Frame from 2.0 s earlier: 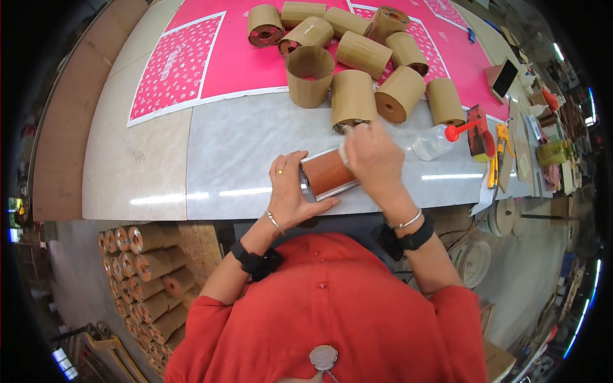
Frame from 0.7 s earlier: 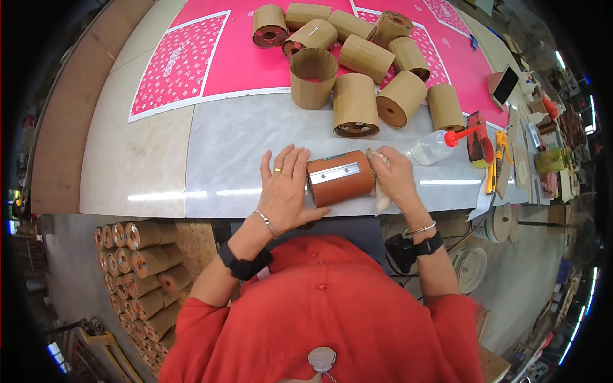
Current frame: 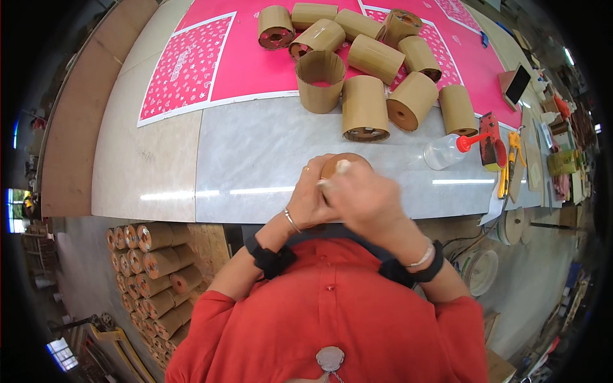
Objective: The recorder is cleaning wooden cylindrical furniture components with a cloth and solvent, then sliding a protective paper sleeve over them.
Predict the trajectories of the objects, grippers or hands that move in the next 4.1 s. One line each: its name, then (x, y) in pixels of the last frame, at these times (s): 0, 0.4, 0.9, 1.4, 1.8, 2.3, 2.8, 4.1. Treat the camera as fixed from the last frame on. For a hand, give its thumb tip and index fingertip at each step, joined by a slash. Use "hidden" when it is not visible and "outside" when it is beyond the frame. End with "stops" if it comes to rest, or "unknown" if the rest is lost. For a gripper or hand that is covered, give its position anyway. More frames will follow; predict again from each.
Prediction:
wooden cylinder with metal brackets: (343, 169) (353, 172) (353, 167) (352, 159) (345, 176) (362, 166) (373, 187) (356, 180)
brown paper sleeve: (320, 81) (320, 81) (320, 81) (320, 81) (320, 81) (320, 81) (320, 86) (288, 185)
beige cleaning cloth: (337, 171) (333, 186) (325, 181) (304, 171) (406, 150) (421, 158) stops
left hand: (349, 207)/(335, 158) (356, 203)/(339, 156) (356, 206)/(338, 158) (346, 207)/(340, 168) (354, 204)/(335, 155) (377, 209)/(360, 142) (308, 101)/(310, 80) (279, 196)/(280, 174)
right hand: (342, 180)/(344, 170) (335, 186)/(341, 182) (337, 182)/(340, 182) (315, 177)/(321, 173) (402, 146)/(412, 138) (399, 172)/(365, 165) (406, 182)/(385, 160) (372, 179)/(373, 152)

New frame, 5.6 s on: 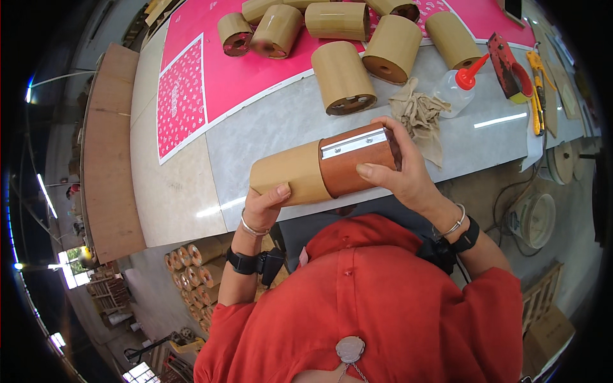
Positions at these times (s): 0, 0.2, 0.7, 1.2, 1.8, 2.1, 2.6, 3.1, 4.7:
wooden cylinder with metal brackets: (358, 160) (363, 154) (378, 159) (365, 183) (363, 188) (347, 196) (366, 167) (356, 181) (353, 188)
brown paper sleeve: (289, 176) (297, 171) (297, 165) (293, 185) (304, 181) (309, 170) (311, 170) (303, 179) (300, 191)
left hand: (284, 186)/(283, 159) (292, 186)/(289, 160) (303, 193)/(298, 176) (235, 193)/(265, 170) (275, 179)/(291, 160) (286, 165)/(310, 151) (280, 172)/(293, 162) (280, 164)/(294, 162) (291, 191)/(297, 175)
right hand: (361, 166)/(371, 123) (360, 168)/(375, 118) (392, 146)/(383, 114) (370, 208)/(373, 132) (364, 213)/(363, 145) (357, 215)/(317, 172) (360, 191)/(377, 125) (358, 210)/(361, 152) (358, 216)/(354, 165)

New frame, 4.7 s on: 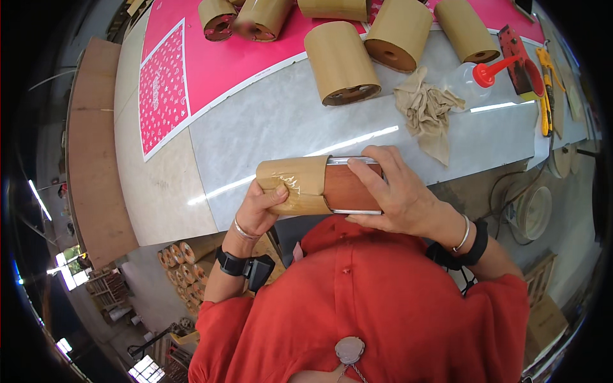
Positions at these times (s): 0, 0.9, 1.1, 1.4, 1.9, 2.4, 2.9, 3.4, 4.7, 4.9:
wooden cylinder with metal brackets: (351, 186) (362, 168) (364, 166) (364, 166) (373, 166) (254, 171) (171, 276) (205, 240) (230, 237) (238, 253)
brown paper sleeve: (293, 186) (293, 181) (311, 177) (303, 178) (301, 179) hidden hidden hidden (251, 225) (256, 240)
left hand: (283, 187)/(289, 167) (263, 187)/(251, 167) (296, 215)/(250, 158) (315, 225)/(266, 153) (315, 218)/(268, 150) (325, 191)/(286, 147) (252, 225)/(248, 157) (265, 179)/(258, 156) (320, 171)/(293, 132) (336, 192)/(279, 146)
right hand: (357, 215)/(353, 161) (360, 194)/(348, 154) (359, 195)/(346, 155) (352, 196)/(342, 158) (355, 185)/(362, 129) (261, 176)/(261, 119) (257, 175)/(257, 133) (271, 161)/(271, 148) (313, 137)/(309, 125) (303, 136)/(302, 128)

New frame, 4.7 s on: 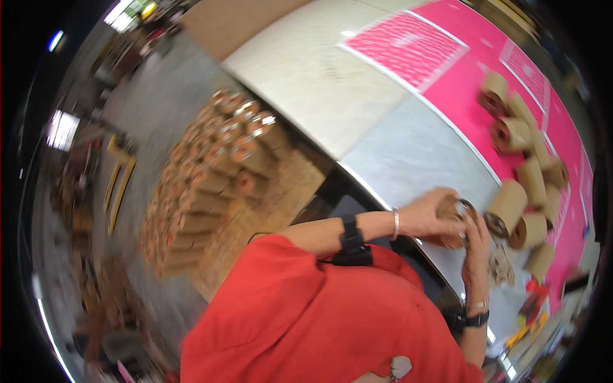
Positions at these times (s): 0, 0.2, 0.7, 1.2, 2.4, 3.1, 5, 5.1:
wooden cylinder with metal brackets: (458, 220) (428, 231) (230, 188) (222, 186) (329, 173) stops
brown paper sleeve: (446, 222) (417, 230) (237, 197) (240, 189) (336, 184) stops
beige cleaning cloth: (500, 265) (500, 265) (500, 265) (500, 265) (500, 265) (500, 265) (478, 228) (475, 227)
wooden cylinder with metal brackets: (496, 226) (496, 226) (496, 226) (496, 226) (468, 217) (474, 217) (457, 224) (455, 225)
brown paper sleeve: (507, 205) (507, 205) (507, 205) (507, 205) (452, 227) (512, 191) (508, 202) (508, 202)
left hand: (452, 234)/(451, 196) (436, 250)/(443, 193) (261, 196)/(239, 184) (239, 186)/(221, 180) (470, 197)/(453, 189) (464, 225)/(480, 173) (450, 251)/(467, 207) (449, 251)/(466, 208)
right hand: (467, 217)/(463, 207) (467, 212)/(461, 204) (458, 225)/(453, 220) (456, 249)/(455, 245) (488, 222)/(483, 231) (531, 211)/(525, 219) (470, 238)/(481, 229) (465, 239)/(475, 230)

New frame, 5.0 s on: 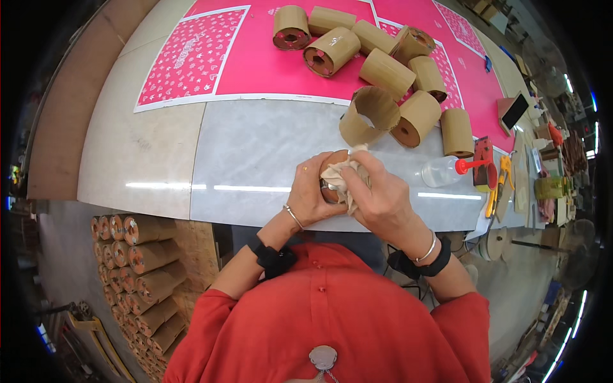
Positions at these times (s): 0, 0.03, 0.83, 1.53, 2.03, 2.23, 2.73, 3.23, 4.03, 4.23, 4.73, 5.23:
beige cleaning cloth: (343, 177) (340, 178) (328, 184) (353, 162) (408, 206) (418, 212) (408, 215) (425, 223) (417, 200) (427, 198) (433, 201) (420, 212)
wooden cylinder with metal brackets: (334, 175) (334, 177) (350, 168) (337, 174) (345, 174) stops
left hand: (349, 202)/(331, 154) (348, 203)/(331, 154) (349, 202)/(336, 157) (350, 202)/(330, 151) (400, 236)/(411, 192) (410, 224)/(409, 196) (403, 175)/(403, 194) (426, 214)/(423, 197) (414, 177)/(412, 187) (419, 184)/(415, 192) (428, 194)/(423, 179) (419, 213)/(417, 194)
right hand: (347, 188)/(350, 172) (342, 193)/(344, 179) (337, 193)/(337, 183) (361, 153)/(361, 141) (420, 188)/(410, 168) (433, 210)/(429, 173) (420, 224)/(413, 202) (442, 206)/(420, 207) (443, 208)/(441, 195) (446, 207)/(446, 184) (448, 200)/(436, 189) (439, 203)/(423, 193)

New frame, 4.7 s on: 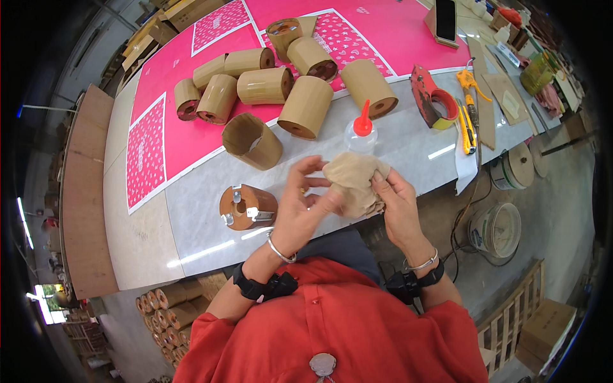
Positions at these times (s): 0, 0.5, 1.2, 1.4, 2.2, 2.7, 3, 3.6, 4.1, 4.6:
beige cleaning cloth: (355, 184) (351, 201) (348, 196) (351, 184) (372, 183) (387, 176) (387, 177) (415, 174) (411, 177) (406, 175)
clear squeeze bottle with red nozzle: (361, 137) (361, 137) (361, 137) (361, 137) (361, 137) (361, 137) (356, 143) (346, 153) stops
left hand: (332, 184)/(327, 169) (344, 204)/(340, 184) (337, 201)/(340, 180) (342, 210)/(358, 192) (371, 234)/(383, 224) (368, 157)/(337, 119) (367, 161)/(344, 127) (323, 166)/(342, 129) (314, 160)/(343, 126) (309, 161)/(339, 129)
right hand: (378, 172)/(362, 166) (368, 182)/(348, 180) (354, 195)/(344, 186) (357, 181)/(348, 173) (383, 177)/(367, 173) (392, 185)/(390, 162) (393, 183)/(387, 160) (423, 164)/(410, 158) (421, 167)/(406, 162) (415, 165)/(401, 161)

